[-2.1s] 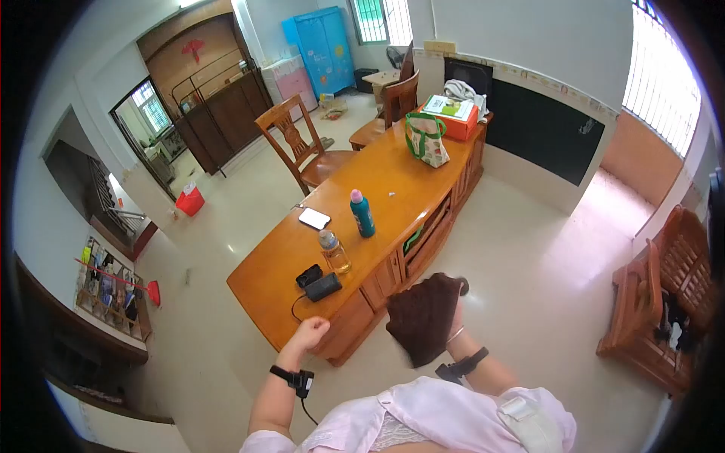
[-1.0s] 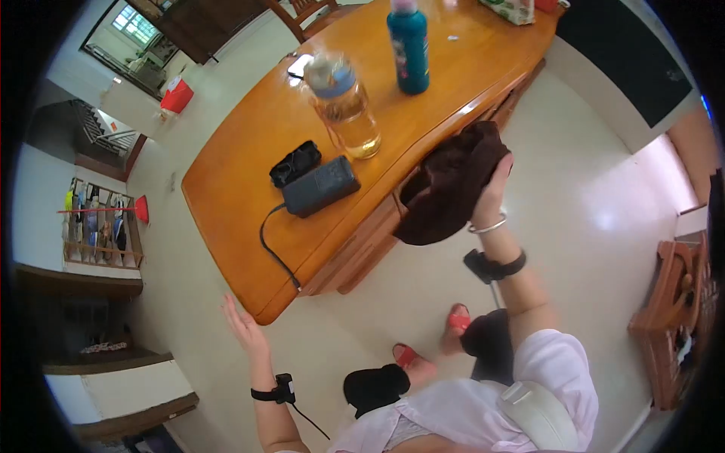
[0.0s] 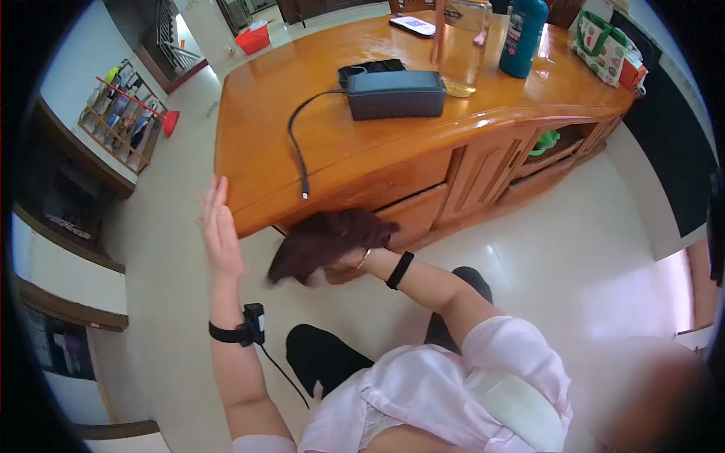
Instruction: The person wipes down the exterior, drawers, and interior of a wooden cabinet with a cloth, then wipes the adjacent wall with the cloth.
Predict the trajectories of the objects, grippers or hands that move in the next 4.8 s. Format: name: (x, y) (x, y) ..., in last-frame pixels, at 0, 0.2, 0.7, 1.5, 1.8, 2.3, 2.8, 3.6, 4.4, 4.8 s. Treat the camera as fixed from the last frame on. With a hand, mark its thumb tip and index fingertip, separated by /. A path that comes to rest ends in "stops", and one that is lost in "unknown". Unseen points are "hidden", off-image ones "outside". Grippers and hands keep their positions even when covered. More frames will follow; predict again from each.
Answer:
dark brown cloth: (328, 241) (380, 226) (322, 275) (473, 185) (511, 158) (452, 229) (366, 277) (350, 283) (272, 286) (338, 293)
left hand: (221, 205)/(224, 178) (222, 204)/(226, 175) (223, 204)/(226, 177) (219, 206)/(220, 180) (226, 203)/(221, 177) (216, 204)/(215, 179) (227, 201)/(221, 175) (239, 174)/(232, 149) (249, 280)/(254, 268) (303, 305)/(312, 293)
right hand: (331, 235)/(319, 232) (398, 233)/(392, 234) (326, 270)/(327, 259) (451, 180)/(458, 167) (503, 129)/(491, 138) (462, 210)/(456, 220) (340, 284)/(349, 291) (326, 293)/(327, 291) (389, 145)/(382, 110) (351, 273)/(335, 280)

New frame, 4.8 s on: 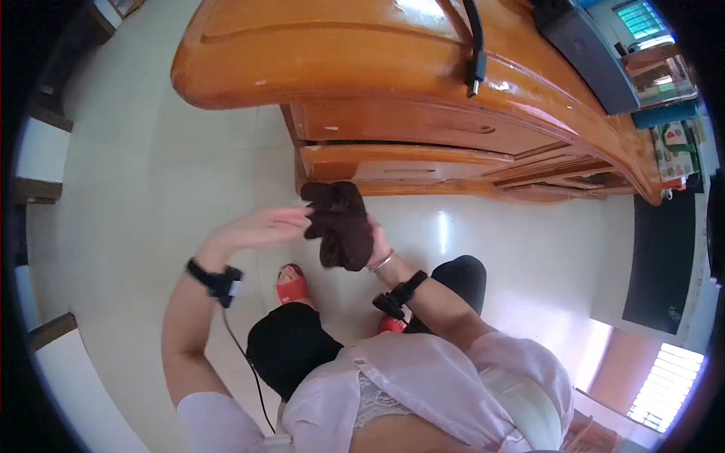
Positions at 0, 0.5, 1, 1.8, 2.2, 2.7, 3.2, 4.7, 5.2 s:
dark brown cloth: (340, 224) (303, 192) (421, 196) (211, 161) (297, 149) (306, 75) (290, 84) outside (292, 57)
left hand: (296, 232)/(308, 215) (219, 337)/(220, 333) (239, 385)/(243, 386) (208, 157)/(225, 150) (305, 154)/(301, 162) (310, 63)/(307, 67) (282, 73)/(295, 72) outside (302, 14)/(308, 22)
right hand: (361, 203)/(334, 202) (313, 171)/(299, 174) (448, 173)/(432, 166) (614, 236)/(552, 175) (474, 9)/outside (642, 163)/(671, 139) (478, 28)/(485, 18) outside/(443, 2) outside

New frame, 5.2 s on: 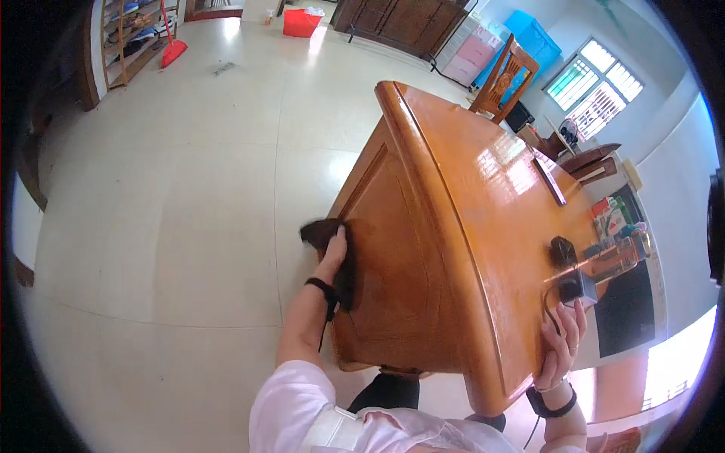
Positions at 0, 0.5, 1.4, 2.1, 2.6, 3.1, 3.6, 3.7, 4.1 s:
dark brown cloth: (333, 251) (400, 333) (330, 294) (326, 267) (328, 320) (337, 330) (435, 366) (481, 366) (554, 395)
left hand: (344, 208)/(340, 208) (420, 365)/(423, 346) (344, 306)/(343, 296) (318, 236)/(319, 238) (333, 336)/(336, 322) (352, 350)/(346, 344) (443, 350)/(438, 355) (489, 367)/(477, 365) (559, 404)/(558, 385)
right hand: (555, 344)/(545, 325) (554, 346)/(544, 325) (550, 342)/(553, 329) (550, 344)/(550, 327) (555, 344)/(550, 318) (555, 339)/(548, 318) (551, 405)/(555, 393) (539, 406)/(545, 396) (563, 387)/(564, 380)

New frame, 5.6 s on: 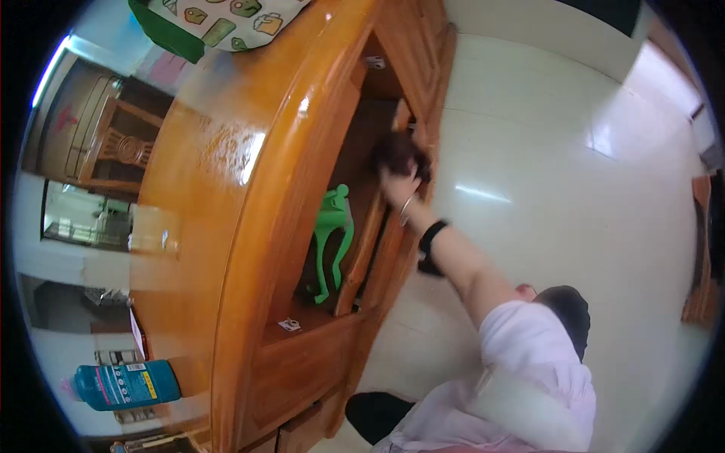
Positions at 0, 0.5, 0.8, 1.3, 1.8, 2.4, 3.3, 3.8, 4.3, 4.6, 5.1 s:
dark brown cloth: hidden (392, 172) (365, 78) (303, 252) (352, 239) (401, 226) (508, 227) (506, 218) (493, 226) (472, 224) (437, 260)
small bundle of thin wire scraps: hidden hidden hidden hidden (230, 261) (230, 261) (230, 261) (234, 258) (261, 223) (364, 354) outside

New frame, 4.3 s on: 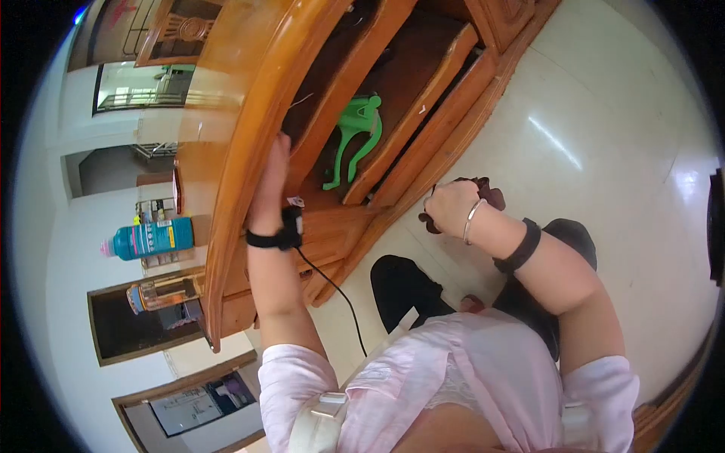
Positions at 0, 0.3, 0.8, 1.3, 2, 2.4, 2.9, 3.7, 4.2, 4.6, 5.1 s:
dark brown cloth: (480, 196) (469, 182) (409, 208) (278, 194) (361, 157) (404, 89) (358, 137) (361, 102) stops
green plastic tool: (356, 129) (356, 129) (356, 129) (356, 129) (356, 129) (356, 129) (356, 129) (356, 129) (356, 129) (356, 129) (318, 185)
small bundle of thin wire scraps: (290, 116) (333, 250) (370, 373) hidden hidden hidden hidden hidden hidden hidden hidden
left hand: (279, 135)/(272, 131) (323, 262)/(314, 255) (369, 374)/(357, 377) (197, 312)/(170, 306) (185, 262)/(162, 231) (180, 255)/(165, 230) (181, 259)/(173, 249) (445, 312)/(450, 299) (451, 296)/(452, 285) (443, 302)/(452, 284) (170, 243)/(144, 231)
right hand: (444, 218)/(440, 208) (446, 199)/(444, 188) (424, 184)/(433, 171) (320, 153)/(297, 153) (343, 144)/(347, 123) (395, 83)/(398, 70) (376, 123)/(370, 102) (339, 315)/(342, 315) (328, 302)/(331, 297) (347, 319)/(348, 315) (323, 182)/(331, 180)

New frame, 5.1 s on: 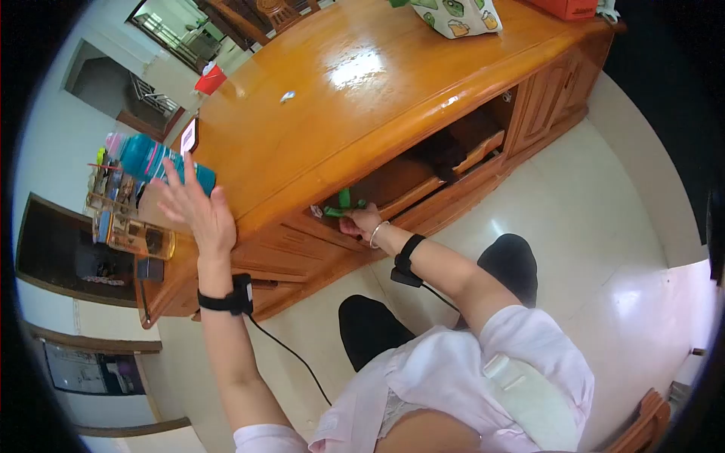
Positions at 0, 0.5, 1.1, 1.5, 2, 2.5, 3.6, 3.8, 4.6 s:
dark brown cloth: (443, 153) (443, 153) (432, 166) (386, 193) (413, 244) (342, 220) (470, 153) (466, 154) (449, 157)
left hand: (218, 181)/(187, 152) (202, 194)/(201, 173) (207, 189)/(206, 180) (205, 186)/(199, 175) (208, 188)/(207, 179) (209, 186)/(203, 176) (213, 193)/(209, 180) (215, 194)/(212, 186) (210, 190)/(213, 181)
right hand: (343, 204)/(347, 206) (410, 138)/(412, 122) (432, 162)/(435, 155) (386, 197)/(388, 187) (416, 215)/(418, 213) (354, 227)/(350, 214) (460, 143)/(467, 127) (458, 115)/(467, 106) (422, 162)/(427, 157)

